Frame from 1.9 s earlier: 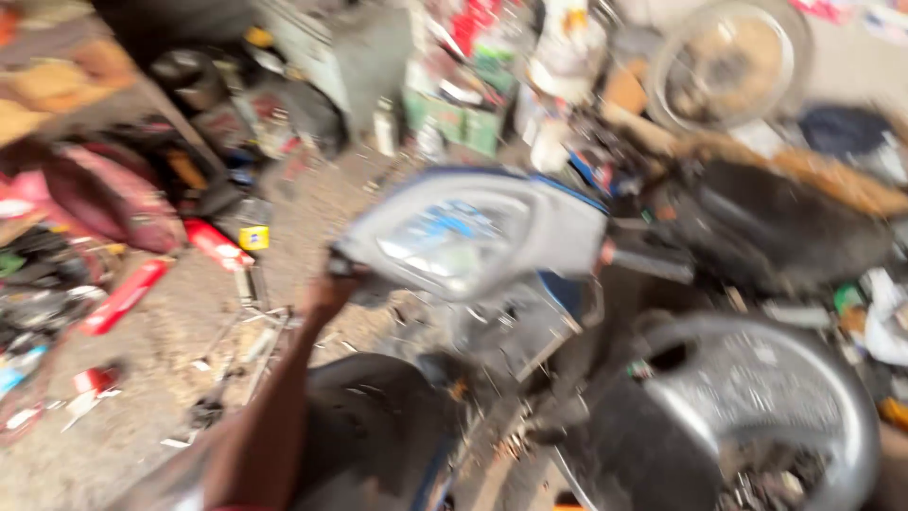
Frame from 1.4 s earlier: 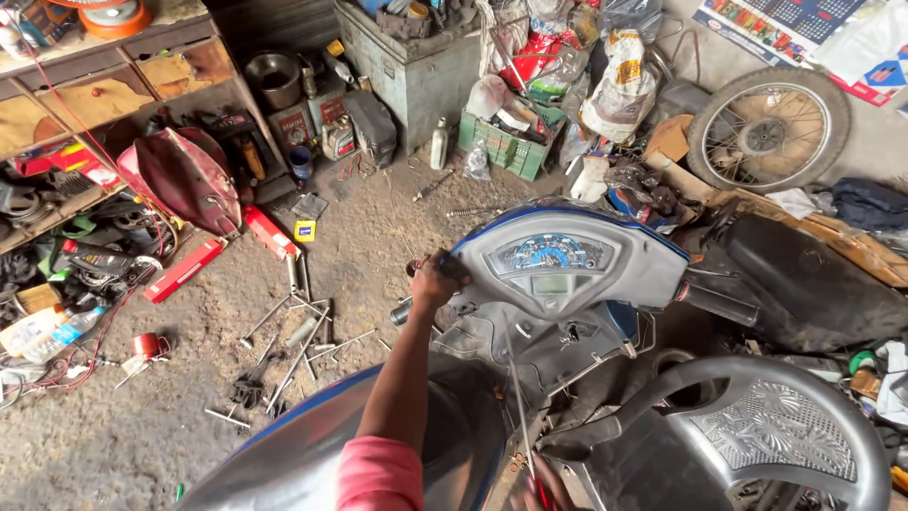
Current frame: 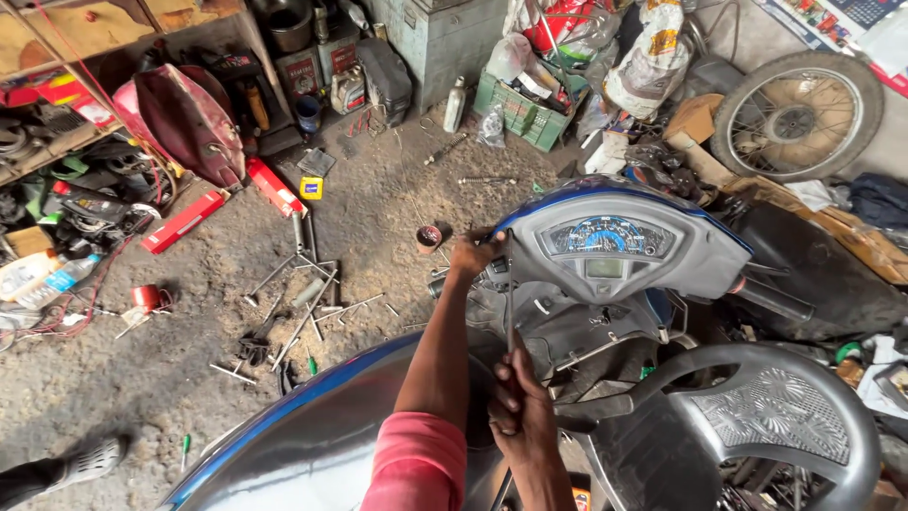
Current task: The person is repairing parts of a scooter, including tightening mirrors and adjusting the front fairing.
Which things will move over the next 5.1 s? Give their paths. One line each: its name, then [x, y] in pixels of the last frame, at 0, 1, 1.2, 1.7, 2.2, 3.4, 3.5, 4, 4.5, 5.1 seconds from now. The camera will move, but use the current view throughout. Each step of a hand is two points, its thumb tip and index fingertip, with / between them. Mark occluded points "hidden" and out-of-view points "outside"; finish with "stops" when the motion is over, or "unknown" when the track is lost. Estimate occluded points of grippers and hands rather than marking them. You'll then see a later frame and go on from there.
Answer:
long red-handled screwdriver: [511, 334] [504, 330] [508, 325] [515, 327] [510, 317] [530, 329] [529, 333] [531, 330] stops
right hand: [519, 353]/[510, 340] [505, 362]/[497, 353] [517, 358]/[507, 351] [531, 354]/[520, 345] [512, 347]/[513, 335] [539, 382]/[545, 375] [535, 385]/[536, 385] [530, 384]/[544, 376] stops

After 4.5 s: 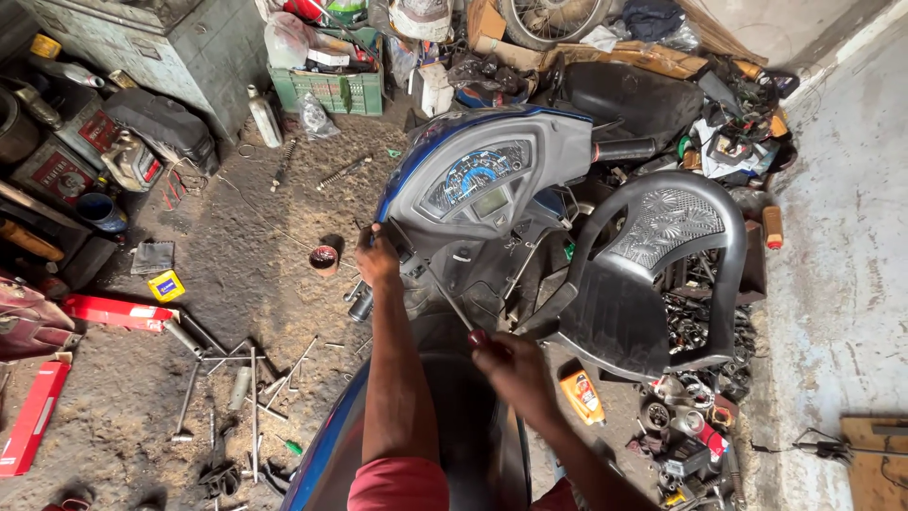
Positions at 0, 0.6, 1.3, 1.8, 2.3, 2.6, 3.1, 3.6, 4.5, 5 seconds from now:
long red-handled screwdriver: [454, 302] [453, 300] [456, 297] [452, 298] [450, 291] [450, 291] [450, 301] [448, 302] [459, 309] [627, 273]
scooter handlebar with speedometer: [484, 182] [482, 180] [481, 180] [481, 181] [481, 178] [480, 180] [471, 184] [470, 186] [474, 189] [453, 203]
left hand: [375, 224]/[373, 228] [374, 223]/[375, 227] [373, 224]/[378, 227] [376, 227]/[376, 223] [386, 231]/[385, 216] [391, 233]/[385, 244] [384, 226]/[378, 225] [383, 224]/[373, 217] [384, 216]/[382, 229] [534, 298]/[536, 281]
right hand: [484, 351]/[489, 345] [485, 349]/[487, 339] [482, 346]/[489, 328] [482, 349]/[486, 337] [483, 340]/[487, 322] [483, 341]/[483, 332] [479, 345]/[480, 339] [475, 349]/[477, 333] [501, 370]/[507, 344] [569, 361]/[579, 335]

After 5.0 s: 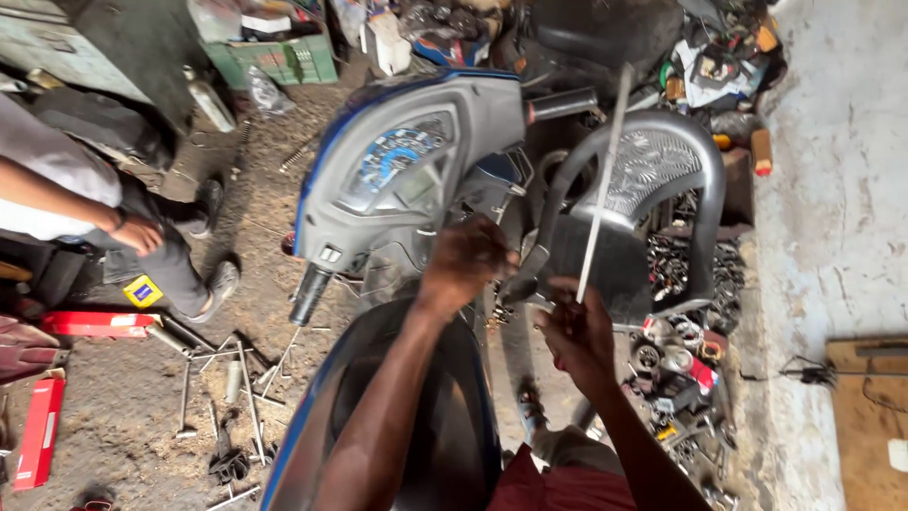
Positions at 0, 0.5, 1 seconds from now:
long red-handled screwdriver: [597, 220] [524, 224] [527, 225]
scooter handlebar with speedometer: [404, 163] [404, 163] [421, 146]
left hand: [496, 258]/[496, 239] [473, 272]/[471, 268] [319, 225]/[301, 223]
right hand: [538, 321]/[549, 292] [507, 289]/[516, 284] [516, 277]/[519, 271]

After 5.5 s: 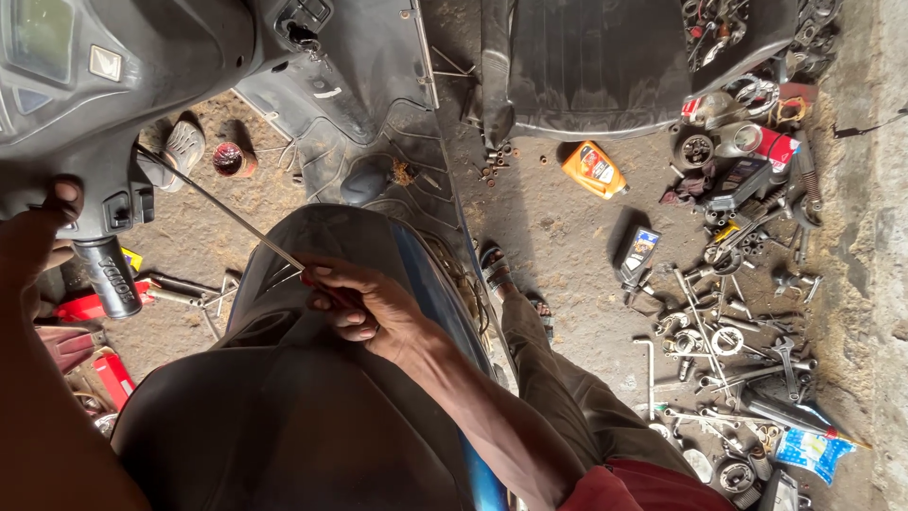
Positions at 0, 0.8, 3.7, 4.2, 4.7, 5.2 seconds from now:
long red-handled screwdriver: [253, 230] [230, 230] [285, 210] [287, 207] [255, 213] [258, 238]
scooter handlebar with speedometer: hidden hidden hidden hidden [39, 11] outside
right hand: [321, 272]/[306, 272] [298, 310]/[273, 265] [340, 270]/[326, 242] [344, 257]/[318, 241] [302, 279]/[288, 251] [322, 283]/[310, 283]

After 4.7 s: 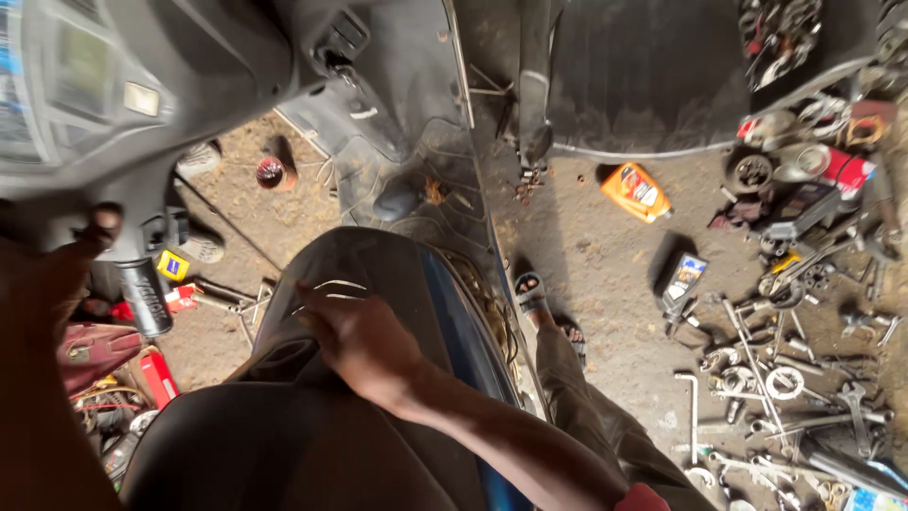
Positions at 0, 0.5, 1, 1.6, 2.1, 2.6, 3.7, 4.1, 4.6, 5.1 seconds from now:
long red-handled screwdriver: [258, 253] [262, 277] [266, 260] [254, 269] [253, 268] [251, 272] [271, 260] [338, 247] [468, 219] [458, 224]
scooter handlebar with speedometer: [78, 64] [79, 44] [74, 49] [67, 45] [64, 44] [48, 47] [56, 48] [52, 41] [74, 35] [34, 29]
left hand: [93, 206]/[28, 205] [120, 224]/outside [120, 224]/outside [115, 229]/outside [116, 222]/[12, 213] [108, 227]/outside [110, 214]/[10, 202] [104, 211]/outside [114, 218]/outside [87, 215]/outside
right hand: [302, 319]/[291, 290] [323, 323]/[312, 322] [334, 323]/[338, 321] [318, 338]/[328, 307] [327, 334]/[324, 312] [324, 335]/[319, 308] [342, 312]/[334, 296] [407, 318]/[401, 286] [480, 244]/[484, 233] [474, 257]/[476, 239]

